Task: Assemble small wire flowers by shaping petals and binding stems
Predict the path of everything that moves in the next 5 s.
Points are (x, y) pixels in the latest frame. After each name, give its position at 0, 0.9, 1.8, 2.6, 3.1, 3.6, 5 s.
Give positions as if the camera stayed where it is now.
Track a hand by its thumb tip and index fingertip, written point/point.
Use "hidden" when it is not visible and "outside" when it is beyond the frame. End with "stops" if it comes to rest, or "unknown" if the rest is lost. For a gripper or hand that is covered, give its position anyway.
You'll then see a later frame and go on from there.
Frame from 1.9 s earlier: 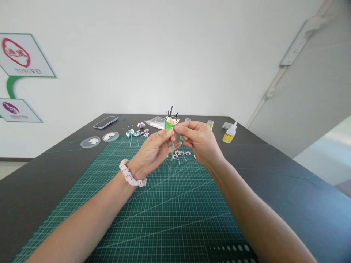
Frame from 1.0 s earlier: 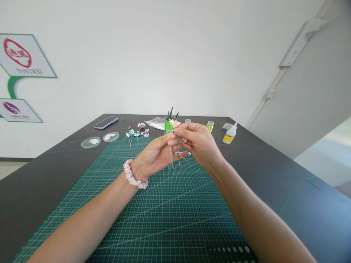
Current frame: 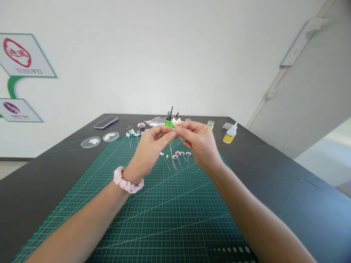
left hand: (177, 133)/(178, 135) (170, 131)/(170, 136) (173, 131)/(175, 138) (176, 133)/(179, 139) (176, 132)/(179, 139) (175, 132)/(180, 139) (176, 133)/(182, 138)

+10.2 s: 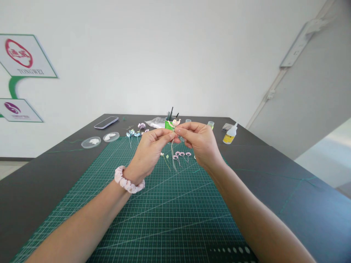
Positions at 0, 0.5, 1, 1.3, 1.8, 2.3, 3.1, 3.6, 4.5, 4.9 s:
left hand: (177, 133)/(181, 141) (176, 133)/(181, 141) (176, 133)/(180, 141) (177, 132)/(181, 141) (176, 133)/(181, 142) (175, 132)/(180, 141) (176, 133)/(181, 141) (177, 132)/(181, 143) (177, 135)/(171, 149) (177, 137)/(174, 146)

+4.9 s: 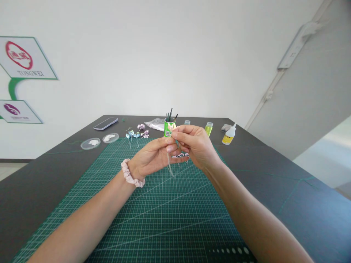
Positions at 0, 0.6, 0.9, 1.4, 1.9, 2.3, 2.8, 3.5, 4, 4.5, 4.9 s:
left hand: (176, 138)/(172, 147) (176, 134)/(177, 137) (174, 134)/(175, 139) (171, 133)/(173, 139) (172, 132)/(174, 139) (173, 133)/(175, 141) stops

